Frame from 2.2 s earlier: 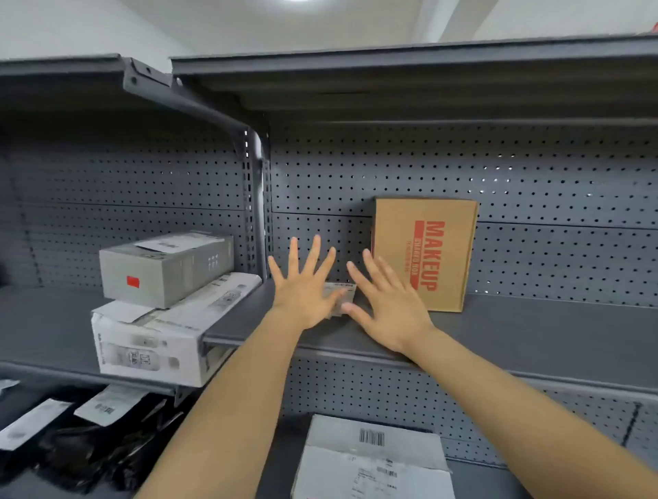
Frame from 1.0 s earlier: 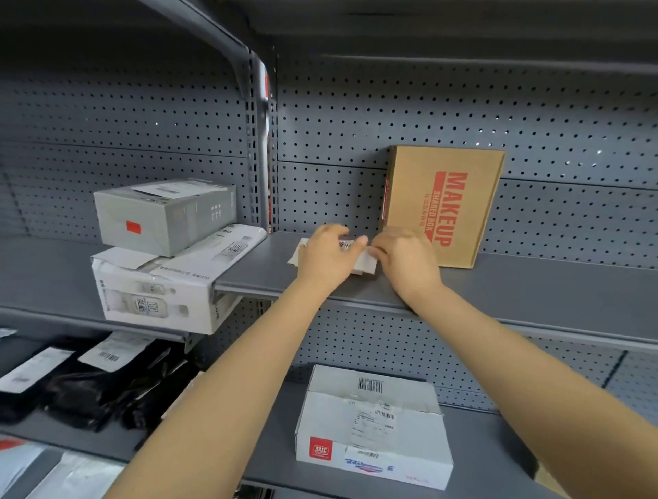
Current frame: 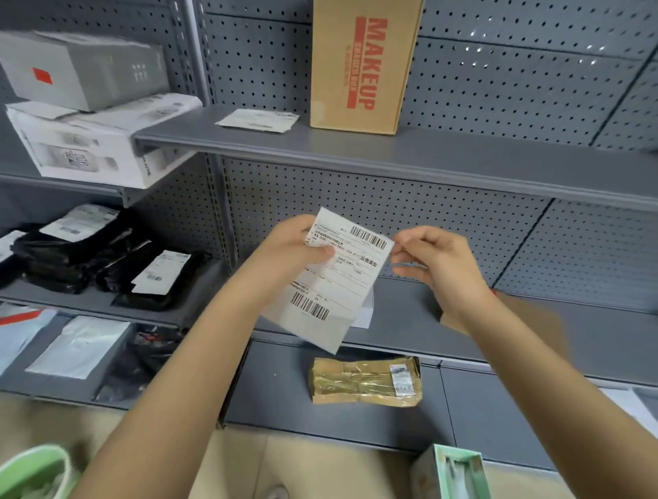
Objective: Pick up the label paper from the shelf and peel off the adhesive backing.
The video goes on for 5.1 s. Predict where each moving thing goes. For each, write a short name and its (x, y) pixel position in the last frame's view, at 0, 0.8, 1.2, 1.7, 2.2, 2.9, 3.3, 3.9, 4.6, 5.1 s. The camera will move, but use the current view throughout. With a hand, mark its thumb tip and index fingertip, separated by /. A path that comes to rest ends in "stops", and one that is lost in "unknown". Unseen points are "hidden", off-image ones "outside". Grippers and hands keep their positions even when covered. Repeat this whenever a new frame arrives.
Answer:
white printed shipping label: (331, 278) (335, 286) (341, 333) (349, 317) (349, 303) (343, 320) (346, 320) (368, 298) (368, 293) (355, 279)
translucent backing paper: hidden hidden hidden hidden hidden hidden hidden hidden (382, 313) (392, 287)
left hand: (333, 251)/(342, 233) (338, 269)/(334, 238) (374, 304)/(365, 293) (354, 300)/(354, 299) (340, 293)/(348, 294) (340, 294)/(341, 302) (340, 292)/(341, 300) (360, 294)/(357, 303) (343, 276)/(352, 281) (318, 268)/(327, 272)
right hand: (401, 240)/(394, 241) (385, 266)/(382, 282) (362, 286)/(351, 299) (362, 287)/(347, 302) (353, 289)/(336, 300) (355, 288)/(341, 300) (358, 290)/(345, 300) (373, 288)/(362, 302) (405, 290)/(394, 299) (429, 291)/(417, 298)

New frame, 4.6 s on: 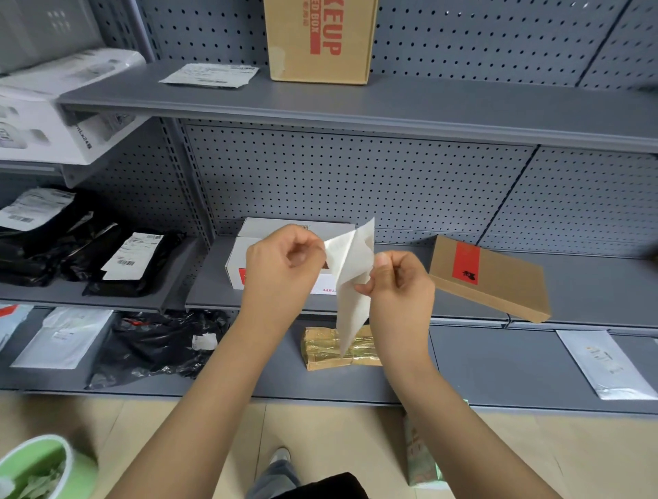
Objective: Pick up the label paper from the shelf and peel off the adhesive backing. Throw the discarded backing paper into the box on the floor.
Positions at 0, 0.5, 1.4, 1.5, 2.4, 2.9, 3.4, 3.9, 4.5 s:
white printed shipping label: (342, 262) (328, 249) (285, 231) (285, 231) (312, 250) (314, 236) (399, 262) (479, 302) (465, 353)
translucent backing paper: (359, 283) (374, 252) (373, 243) (378, 243) (443, 269) (548, 294) (576, 320) (647, 376) (551, 405)
left hand: (314, 247)/(324, 251) (286, 239)/(296, 243) (231, 229)/(247, 222) (229, 231)/(245, 222) (257, 239)/(268, 232) (287, 239)/(295, 239) (367, 248)/(375, 249) (450, 280)/(464, 282) (450, 335)/(453, 336)
right hand: (383, 256)/(371, 267) (408, 256)/(396, 264) (446, 254)/(430, 260) (451, 254)/(435, 261) (529, 279)/(511, 276) (560, 313)/(542, 309) (635, 378)/(610, 366) outside (578, 480)/(561, 467)

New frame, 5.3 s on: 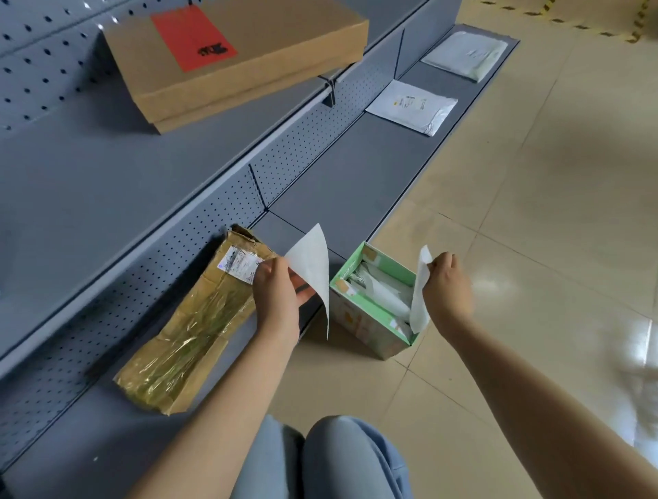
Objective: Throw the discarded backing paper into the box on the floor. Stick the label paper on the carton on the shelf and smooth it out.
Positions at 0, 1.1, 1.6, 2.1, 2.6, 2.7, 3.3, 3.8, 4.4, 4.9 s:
white printed shipping label: (311, 268) (324, 245) (350, 207) (317, 47) hidden hidden hidden hidden hidden hidden
left hand: (282, 266)/(289, 256) (299, 253)/(307, 243) (299, 222)/(323, 194) (290, 93)/(250, 79) unknown
right hand: (441, 267)/(437, 270) (330, 300)/(351, 271) (387, 211)/(388, 214) (408, 19)/(415, 14) unknown

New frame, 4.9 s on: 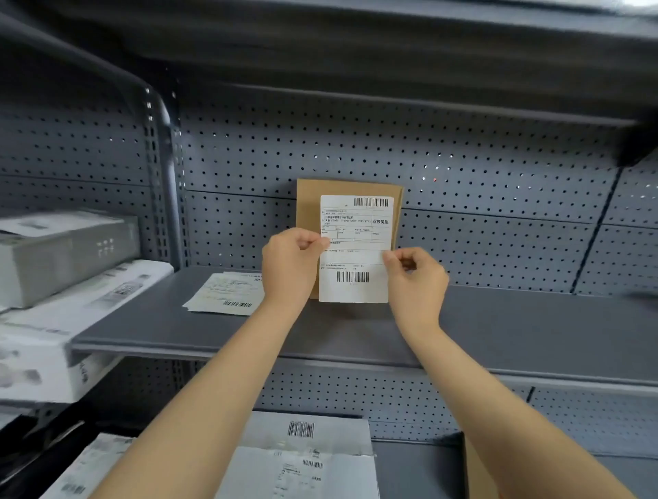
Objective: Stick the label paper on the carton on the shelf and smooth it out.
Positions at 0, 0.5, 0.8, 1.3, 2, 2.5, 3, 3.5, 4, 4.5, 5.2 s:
white printed shipping label: (356, 248) (348, 243) (346, 242) (345, 239) stops
left hand: (324, 237)/(324, 241) (321, 231)/(320, 234) (320, 229)/(318, 231) (319, 228)/(305, 231) (319, 229)/(308, 233) (315, 259)/(340, 227) (322, 257)/(345, 224) (320, 233)/(343, 197) (300, 282)/(325, 248) (310, 290)/(331, 261) (311, 289)/(333, 267)
right hand: (388, 251)/(388, 259) (377, 244)/(378, 251) (373, 242)/(375, 249) (372, 240)/(372, 246) (374, 244)/(378, 253) (375, 268)/(356, 239) (376, 249)/(355, 222) (378, 240)/(356, 208) (382, 282)/(356, 250) (382, 292)/(360, 263) (367, 294)/(344, 267)

